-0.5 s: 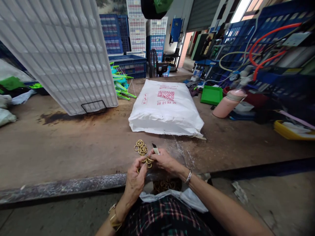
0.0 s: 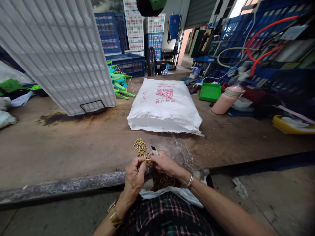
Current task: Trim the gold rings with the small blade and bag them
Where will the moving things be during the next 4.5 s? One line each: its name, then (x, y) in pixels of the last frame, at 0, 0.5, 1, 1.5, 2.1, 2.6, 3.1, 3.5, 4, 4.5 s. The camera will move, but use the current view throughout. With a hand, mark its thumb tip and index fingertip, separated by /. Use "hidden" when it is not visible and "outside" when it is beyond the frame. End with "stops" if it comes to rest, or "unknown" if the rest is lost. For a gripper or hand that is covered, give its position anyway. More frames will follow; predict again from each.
small blade with pale handle: (155, 151) (152, 155) (153, 162) (149, 163) (146, 139) (146, 137) (152, 143) (153, 149) (152, 160) (152, 160)
bunch of gold rings: hidden hidden hidden hidden (136, 177) (131, 172) hidden hidden hidden hidden
gold ring: hidden hidden hidden hidden hidden (143, 141) (145, 153) (147, 156) (149, 162) (149, 163)
left hand: (146, 162)/(148, 162) (147, 161)/(147, 167) (145, 161)/(146, 166) (145, 161)/(144, 168) (138, 162)/(139, 168) (133, 159)/(134, 165) (144, 154)/(147, 152) (147, 155)/(148, 159) (148, 156)/(147, 161) (149, 159)/(147, 165)
right hand: (148, 158)/(149, 161) (146, 157)/(149, 163) (151, 162)/(149, 166) (153, 165)/(148, 164) (146, 142)/(145, 142) (145, 139)/(144, 140) (145, 150)/(145, 150) (146, 153)/(148, 158) (154, 163)/(150, 164) (155, 164)/(150, 163)

